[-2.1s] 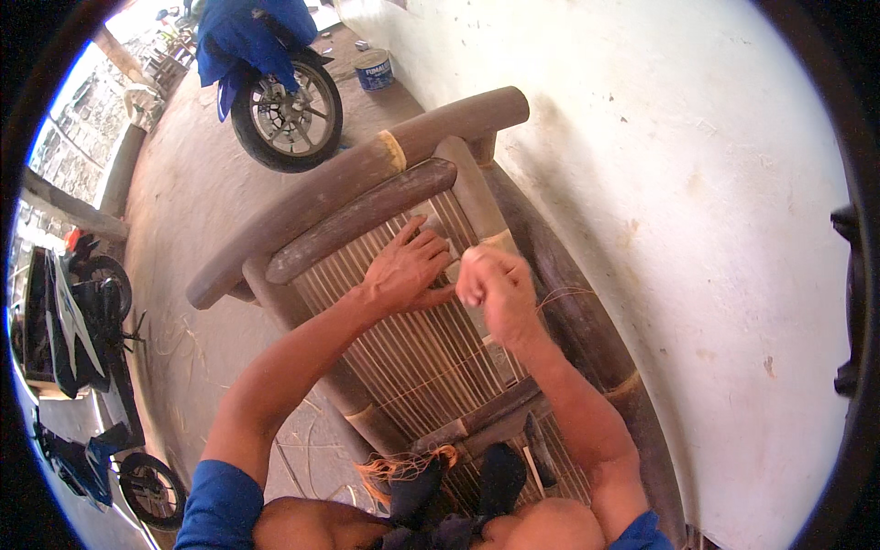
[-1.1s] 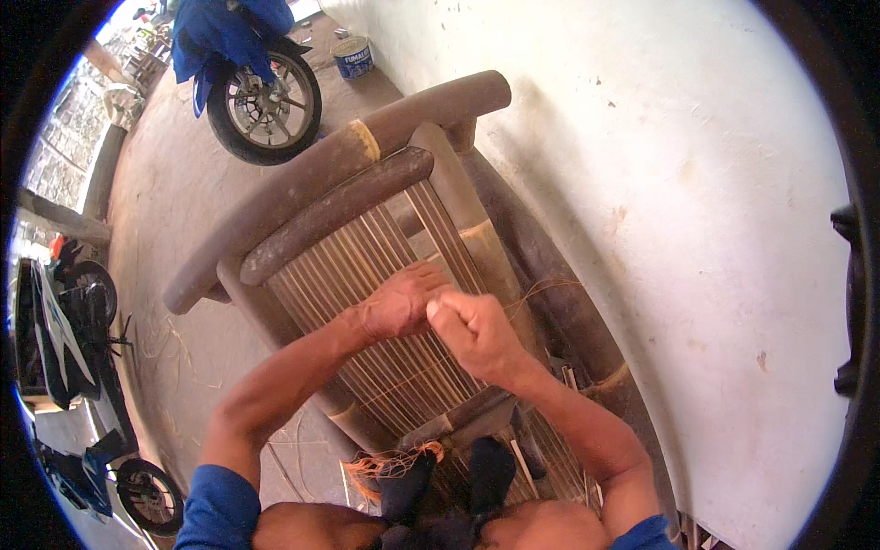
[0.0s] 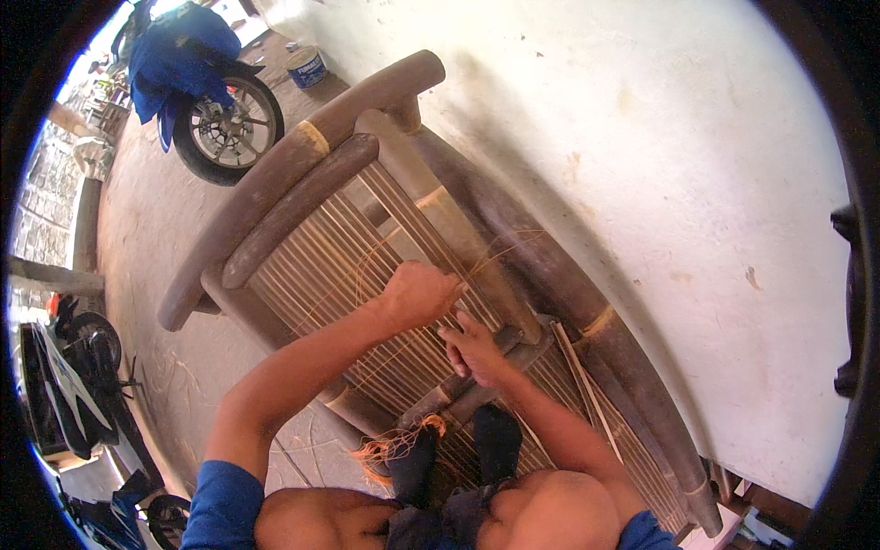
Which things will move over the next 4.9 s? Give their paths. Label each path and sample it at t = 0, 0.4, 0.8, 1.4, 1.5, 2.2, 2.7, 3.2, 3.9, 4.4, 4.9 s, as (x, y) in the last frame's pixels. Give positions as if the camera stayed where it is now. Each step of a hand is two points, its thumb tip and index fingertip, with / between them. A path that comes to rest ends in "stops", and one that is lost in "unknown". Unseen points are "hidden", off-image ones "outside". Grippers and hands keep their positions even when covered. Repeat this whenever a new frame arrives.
thin orange binding string: (474, 272) (463, 287) (466, 284) (478, 286) (473, 281) (466, 321) (454, 311) (463, 354) (460, 328) (433, 299) (482, 327)
left hand: (461, 297)/(439, 298) (464, 294)/(440, 299) (462, 319)/(445, 309) (466, 300)/(422, 301) (470, 300)/(426, 304) (451, 307)/(437, 300) (439, 319)/(441, 311) (443, 320)/(439, 300) (443, 345)/(457, 326) (449, 336)/(455, 321) (429, 298)/(443, 273)
right hand: (442, 328)/(445, 324) (437, 302)/(440, 306) (436, 310)/(436, 316) (447, 294)/(444, 305) (450, 292)/(446, 304) (472, 324)/(471, 329) (453, 313)/(451, 319) (467, 363)/(474, 363) (462, 328)/(469, 355) (437, 302)/(446, 325) (499, 326)/(489, 329)

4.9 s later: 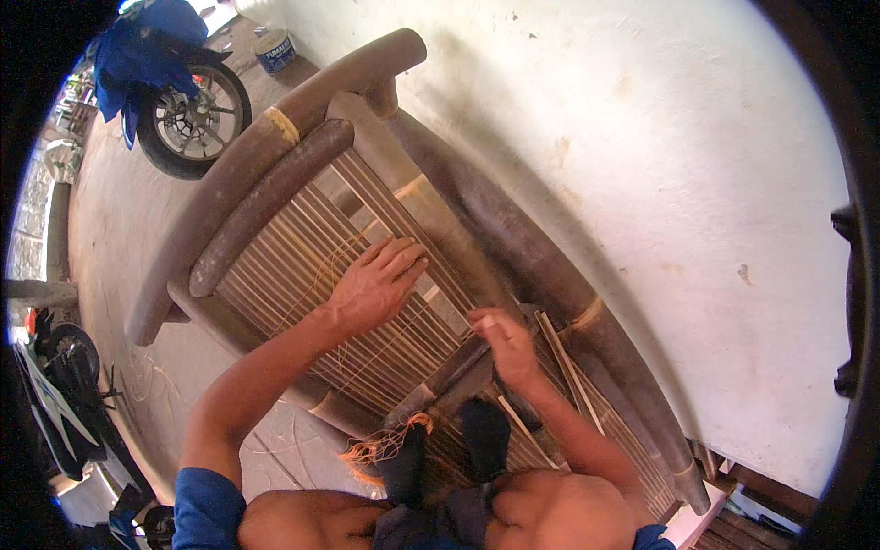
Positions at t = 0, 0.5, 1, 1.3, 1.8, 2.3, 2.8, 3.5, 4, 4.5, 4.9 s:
thin orange binding string: (467, 323) (456, 329) (477, 322) (459, 329) (431, 333) (499, 322) (507, 311) (439, 301) (438, 296) (445, 303) (437, 310)
left hand: (410, 292)/(423, 265) (411, 287)/(414, 271) (415, 282)/(403, 271) (414, 277)/(405, 263) (357, 215)/(351, 207) (423, 287)/(418, 278) (429, 295)/(413, 289) (451, 287)/(415, 290) (435, 294)/(416, 290) (440, 296)/(430, 289) (428, 305)/(428, 296)
right hand: (484, 319)/(473, 322) (459, 328)/(459, 323) (504, 312)/(482, 309) (477, 325)/(465, 319) (457, 335)/(456, 317) (528, 326)/(509, 343) (525, 304)/(515, 331) (434, 283)/(425, 295) (434, 309)/(441, 310) (449, 299)/(440, 308) (435, 308)/(432, 307)

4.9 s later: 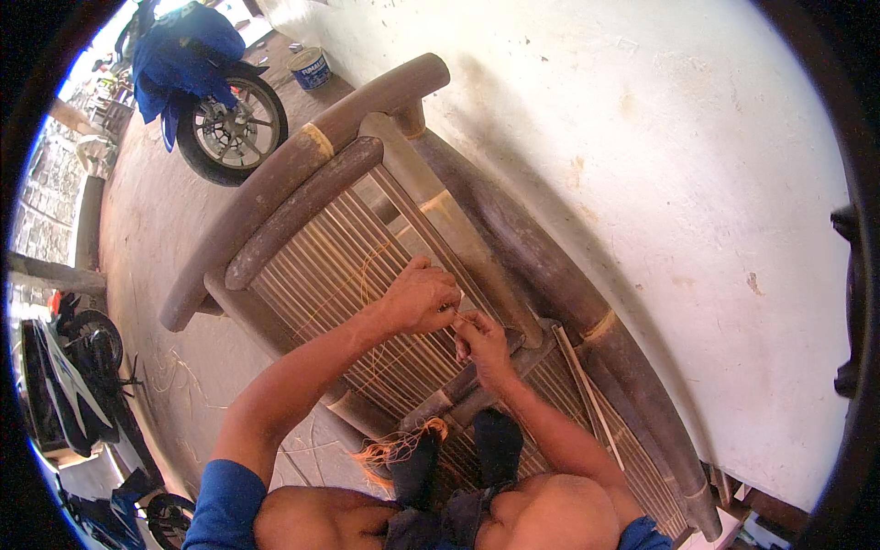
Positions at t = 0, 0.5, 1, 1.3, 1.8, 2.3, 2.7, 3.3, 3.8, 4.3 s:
thin orange binding string: (367, 268) (367, 268) (367, 268) (367, 268) (367, 268) (390, 264) (408, 237) (403, 209) (405, 239) (411, 241)
thin orange binding string: (455, 316) (456, 354) (475, 296) (459, 320) (464, 317) (512, 272) stops
left hand: (449, 315)/(449, 307) (447, 308)/(448, 302) (436, 310)/(438, 305) (461, 346)/(471, 327) (455, 331)/(463, 308) (391, 269)/(382, 266) (398, 249)/(393, 235) (408, 205)/(397, 225) (421, 227)/(386, 238) (403, 235)/(390, 234)
right hand: (456, 318)/(453, 317) (461, 360)/(466, 357) (477, 296)/(482, 325) (458, 324)/(467, 342) (467, 323)/(480, 338) (428, 269)/(434, 280) (439, 234)/(425, 250) (400, 262)/(402, 263) (398, 226)/(394, 239) (423, 257)/(438, 259)

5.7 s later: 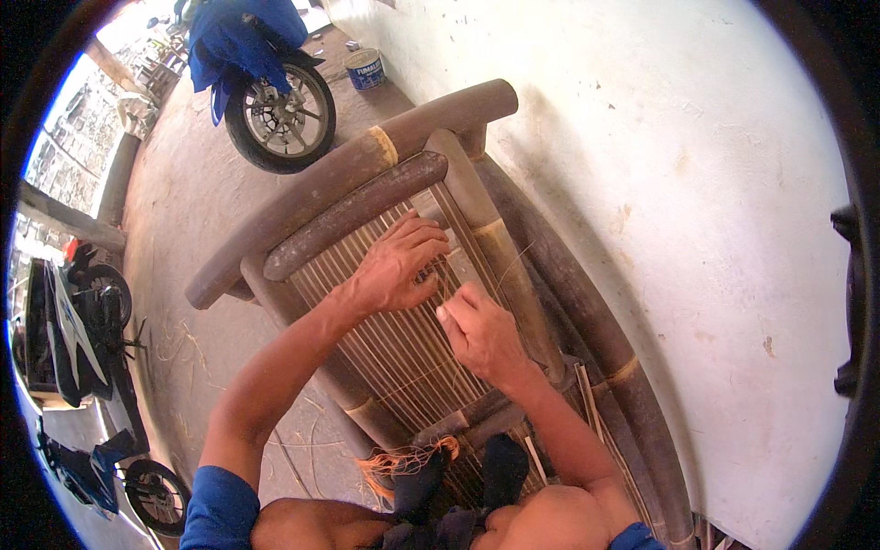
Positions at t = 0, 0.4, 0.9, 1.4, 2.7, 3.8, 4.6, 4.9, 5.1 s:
thin orange binding string: (441, 296) (456, 242) (439, 261) (483, 261) (450, 246) (460, 251) stops
left hand: (433, 275)/(444, 252) (449, 276)/(438, 254) (449, 288)/(455, 270) (453, 264)/(462, 244) (447, 250)/(434, 242) (463, 241)/(429, 246) (452, 253)/(444, 251) (451, 257)/(451, 249) (448, 255)/(452, 247)
right hand: (446, 300)/(455, 297) (488, 225)/(480, 249) (439, 252)/(450, 278) (516, 273)/(505, 289) (506, 332)/(501, 347) (448, 244)/(440, 248) (448, 278)/(463, 265) (452, 286)/(469, 271) (450, 278)/(469, 265)

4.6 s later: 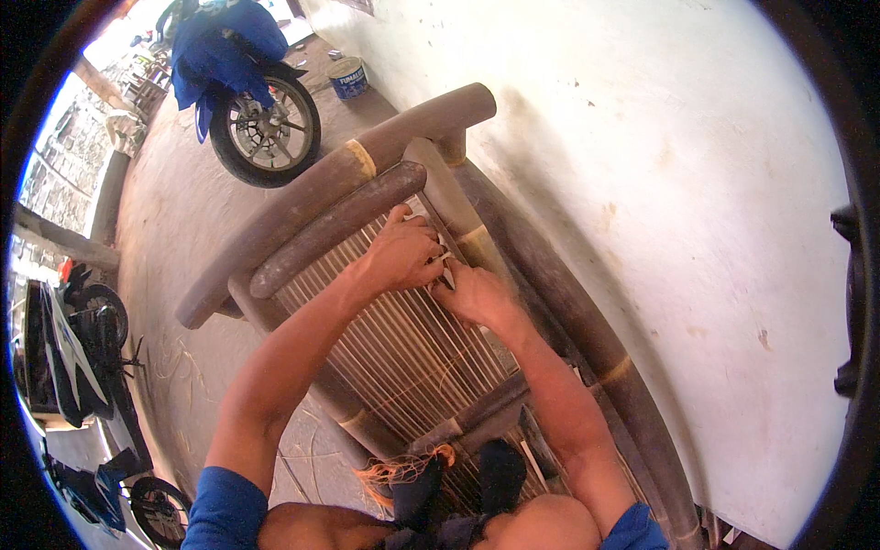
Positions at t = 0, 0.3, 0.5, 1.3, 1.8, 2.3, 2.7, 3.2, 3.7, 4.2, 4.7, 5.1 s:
thin orange binding string: (445, 256) (444, 255) (443, 255) (450, 271) (465, 276) (457, 256) (450, 268) (454, 287) (454, 261) (439, 263) (434, 248) (499, 256)
left hand: (437, 262)/(430, 260) (435, 266)/(436, 257) (433, 264)/(437, 255) (438, 251)/(433, 241) (444, 262)/(432, 247) (451, 256)/(450, 252) (441, 276)/(439, 263) (436, 331)/(433, 324) (444, 282)/(439, 253) (438, 281)/(440, 262) (431, 280)/(438, 265) (470, 266)/(469, 256)
right hand: (435, 287)/(450, 272) (439, 295)/(455, 278) (436, 287)/(455, 273) (445, 284)/(460, 280) (477, 276)/(486, 268) (461, 259)/(450, 261) (450, 277)/(443, 277) (458, 279)/(454, 294) (470, 261)/(462, 269) (441, 261)/(453, 284) (437, 248)/(446, 274) (547, 266)/(532, 280)

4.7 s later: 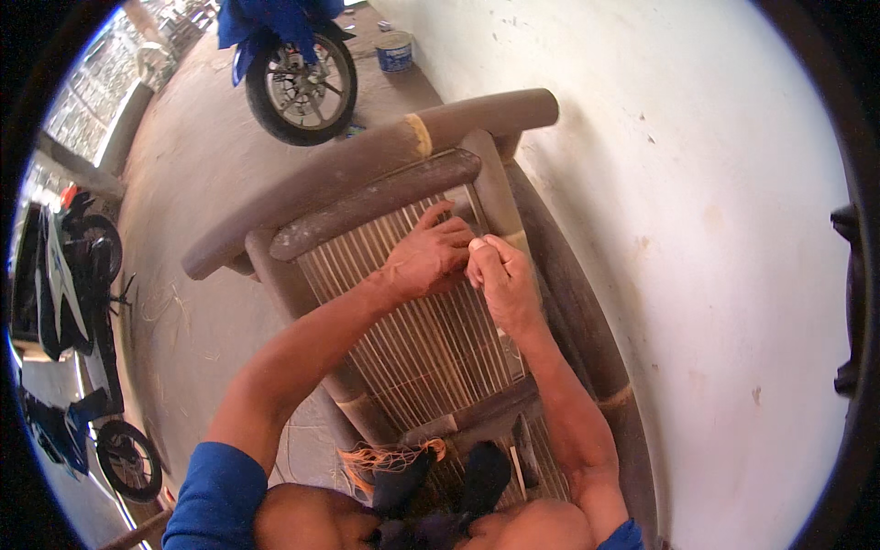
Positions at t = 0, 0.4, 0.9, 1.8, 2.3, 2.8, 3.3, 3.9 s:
thin orange binding string: (474, 243) (536, 266) (531, 231) hidden hidden hidden hidden hidden
thin orange binding string: (460, 361) (460, 361) (460, 361) (460, 361) (512, 329) (507, 317) (485, 329) (493, 338)
left hand: (458, 274)/(468, 260) (506, 269)/(505, 258) (521, 245)/(518, 245) (469, 338)/(486, 312) (494, 331)/(477, 325) (507, 326)/(479, 321) (511, 332)/(474, 323) (492, 330)/(477, 322)
right hand: (479, 244)/(481, 272) (582, 286)/(562, 295) (527, 482)/(547, 464) (502, 427)/(517, 405) (485, 376)/(494, 358) (478, 366)/(488, 349) (488, 325)/(480, 331) (491, 349)/(495, 351)

